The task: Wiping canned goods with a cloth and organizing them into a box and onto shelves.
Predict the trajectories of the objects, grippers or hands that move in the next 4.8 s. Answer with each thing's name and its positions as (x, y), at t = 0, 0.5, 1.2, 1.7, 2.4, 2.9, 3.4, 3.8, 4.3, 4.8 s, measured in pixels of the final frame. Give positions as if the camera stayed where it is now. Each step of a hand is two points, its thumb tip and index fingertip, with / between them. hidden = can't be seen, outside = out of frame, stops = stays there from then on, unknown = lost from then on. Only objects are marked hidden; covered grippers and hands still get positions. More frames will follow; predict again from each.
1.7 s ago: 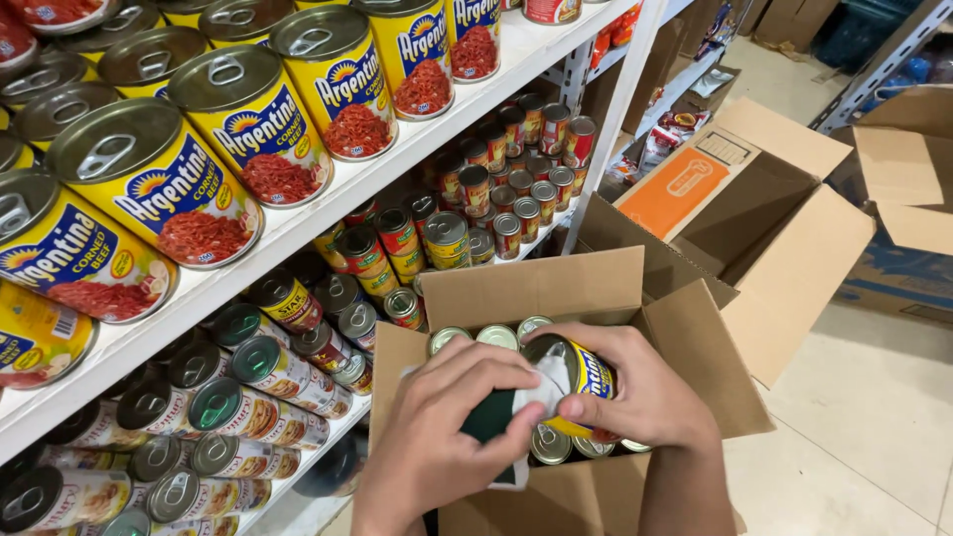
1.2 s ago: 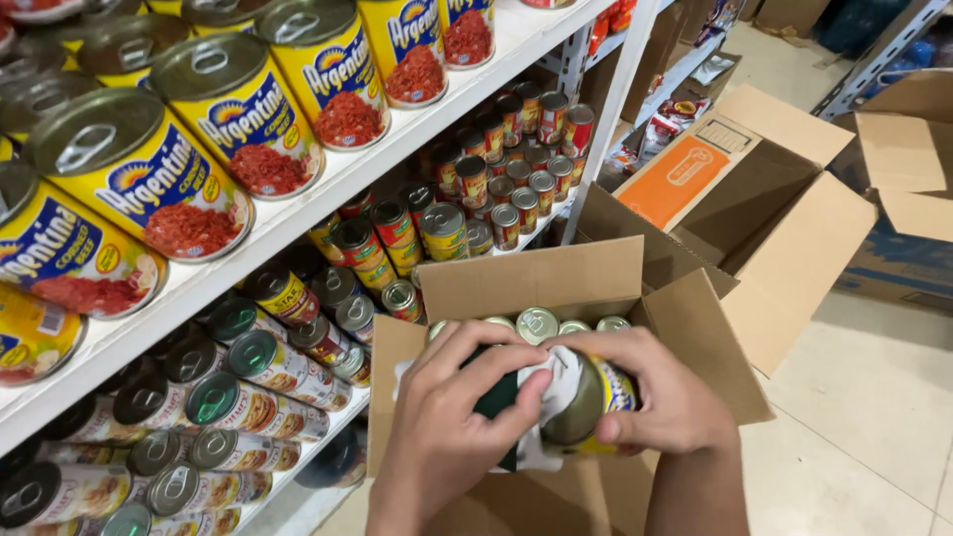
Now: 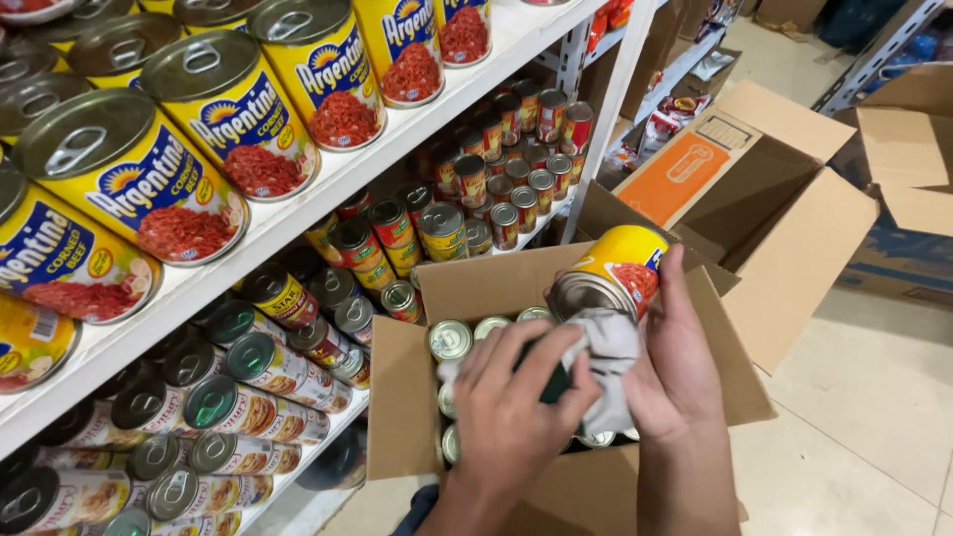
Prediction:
white cloth with green scouring pad: (593, 365) (565, 353) (516, 351) (534, 369) (506, 346) (524, 396) (512, 407) (516, 368) (515, 360) (501, 358)
yellow Argentina corned beef can: (610, 277) (567, 278) (560, 289) (564, 278) (560, 287) (567, 282) (512, 284) (533, 254) outside outside
left hand: (577, 358)/(568, 329) (564, 339)/(547, 313) (517, 327)/(496, 302) (536, 342)/(515, 314) (514, 327)/(494, 303) (533, 347)/(505, 330) (530, 341)/(494, 282) (552, 339)/(450, 254) (523, 327)/(453, 264) (504, 318)/(455, 268)
right hand: (685, 248)/(599, 256) (622, 258)/(564, 270) (606, 263)/(550, 262) (619, 258)/(567, 251) (617, 254)/(556, 255) (615, 260)/(556, 252) (567, 297)/(550, 250) (537, 290)/(558, 272) (523, 18)/outside (531, 25)/outside

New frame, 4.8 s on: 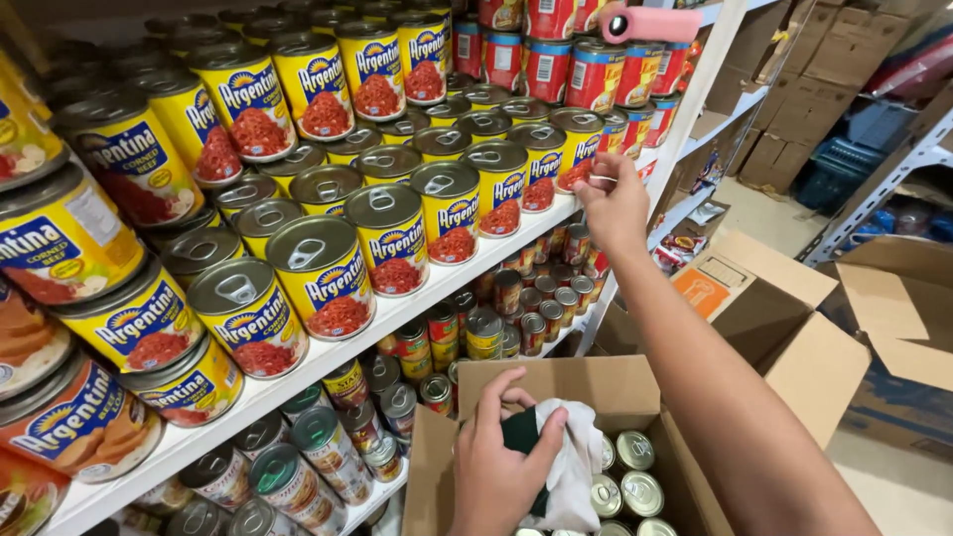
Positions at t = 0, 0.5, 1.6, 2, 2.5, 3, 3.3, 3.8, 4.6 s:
white cloth with green scouring pad: (557, 454) (522, 434) (564, 422) (612, 422) (568, 424) (560, 417) (585, 404) (562, 409) (572, 398)
yellow Argentina corned beef can: hidden hidden (598, 427) (594, 418) (589, 408) (578, 429) (579, 421) (581, 410) hidden
left hand: (560, 417)/(519, 370) (513, 397)/(492, 379) (545, 402)/(529, 375) (615, 445)/(603, 396) (553, 428)/(541, 410) (547, 412)/(535, 375) (592, 431)/(564, 381) (553, 410)/(532, 372) (579, 417)/(541, 372)
right hand: (576, 185)/(598, 156) (663, 336)/(668, 327) (599, 428)/(588, 400) (616, 416)/(587, 387) (594, 428)/(587, 405) (593, 432)/(570, 404) (589, 427)/(573, 394) (613, 423)/(575, 402) (628, 422)/(572, 397)

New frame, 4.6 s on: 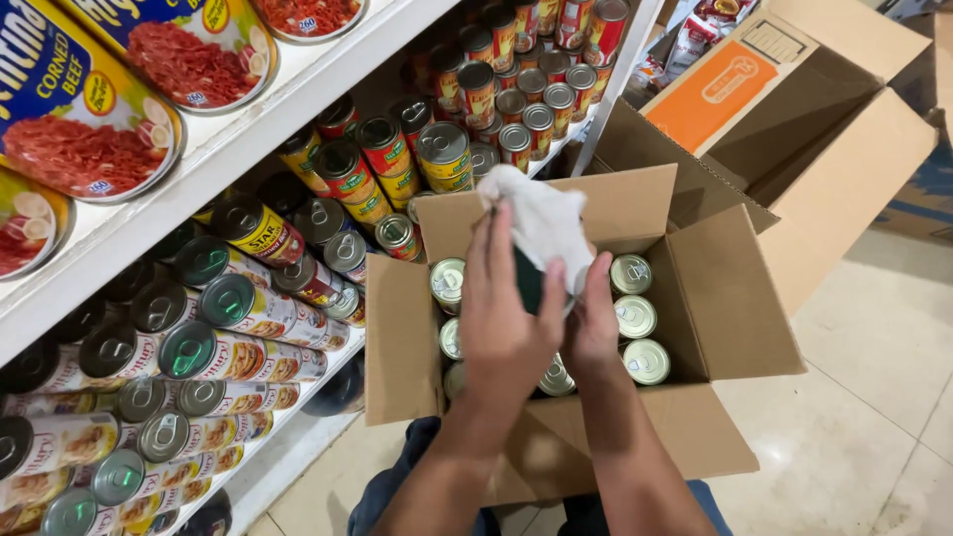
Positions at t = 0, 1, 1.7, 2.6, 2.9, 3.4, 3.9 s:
white cloth with green scouring pad: (539, 235) (501, 257) (545, 270) (583, 260) (580, 282) (605, 265) (573, 297)
yellow Argentina corned beef can: hidden (536, 272) (571, 242) hidden hidden hidden (630, 305)
left hand: (548, 259)/(499, 204) (489, 242)/(486, 209) (529, 251)/(510, 210) (581, 277)/(545, 222) (573, 281)/(554, 219) (613, 294)/(575, 225) (557, 264)/(559, 240)
right hand: (614, 256)/(548, 230) (534, 285)/(541, 232) (580, 259)/(572, 216) (624, 263)/(584, 239) (630, 271)/(586, 228) (672, 256)/(593, 216) (686, 295)/(643, 267)

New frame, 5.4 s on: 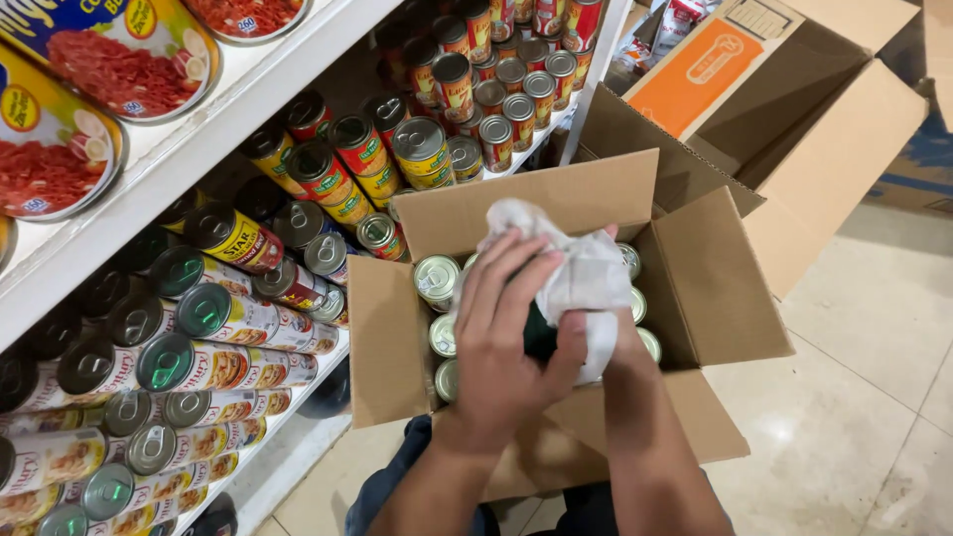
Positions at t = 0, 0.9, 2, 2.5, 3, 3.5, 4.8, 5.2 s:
white cloth with green scouring pad: (569, 286) (581, 295) (533, 291) (525, 305) (498, 286) (521, 303) hidden hidden
yellow Argentina corned beef can: hidden hidden (597, 272) (568, 263) (545, 251) (576, 212) outside outside
left hand: (580, 306)/(548, 252) (592, 325)/(561, 286) (513, 294)/(510, 257) (578, 317)/(483, 267) (465, 272)/(504, 252) (484, 260)/(490, 247) unknown
right hand: (600, 263)/(550, 239) (634, 249)/(569, 269) (698, 234)/(613, 232) (601, 254)/(577, 216) (539, 290)/(570, 206) (567, 255)/(659, 162) outside outside

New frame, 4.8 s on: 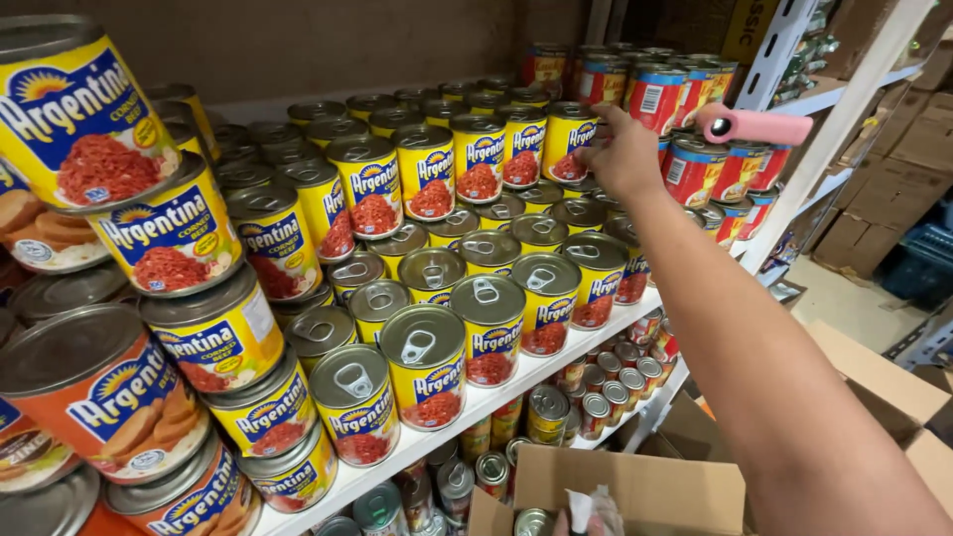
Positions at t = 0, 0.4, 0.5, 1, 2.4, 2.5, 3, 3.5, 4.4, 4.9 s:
white cloth with green scouring pad: hidden hidden hidden (597, 528) (659, 533) outside outside outside outside outside
right hand: (580, 156)/(597, 108) (583, 151)/(586, 103) (592, 153)/(587, 99) (629, 172)/(625, 118) outside outside outside outside outside outside

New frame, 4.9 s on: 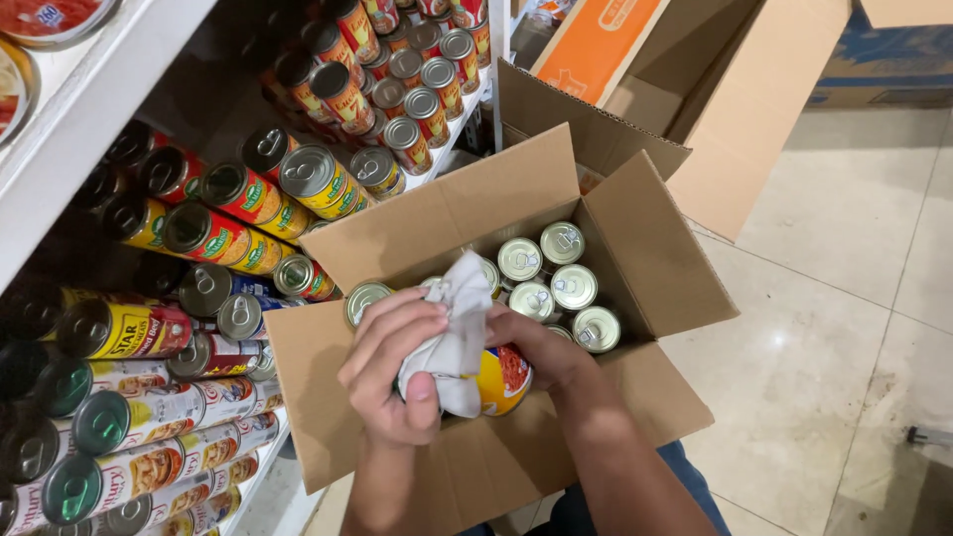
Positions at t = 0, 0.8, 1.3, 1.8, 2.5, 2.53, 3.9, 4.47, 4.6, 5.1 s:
white cloth with green scouring pad: (453, 337) (440, 327) (443, 327) (450, 330) (450, 313) (450, 312) (422, 325) (419, 300) (428, 278) (450, 292)
yellow Argentina corned beef can: (496, 375) (487, 360) (488, 362) (494, 369) (501, 351) (501, 351) (491, 354) (487, 328) (495, 313) (499, 253)
left hand: (426, 368)/(434, 320) (426, 323)/(428, 303) (438, 328)/(433, 299) (450, 337)/(437, 318) (469, 322)/(447, 292) (469, 321)/(445, 294) (436, 334)/(399, 321) (440, 316)/(409, 289) (461, 308)/(408, 265) (458, 306)/(426, 250)
right hand: (485, 335)/(449, 331) (473, 319)/(438, 322) (474, 319)/(444, 318) (490, 328)/(452, 304) (492, 314)/(455, 309) (491, 312)/(455, 308) (491, 311)/(451, 306) (490, 282)/(452, 288) (493, 265)/(452, 259) (513, 252)/(458, 253)

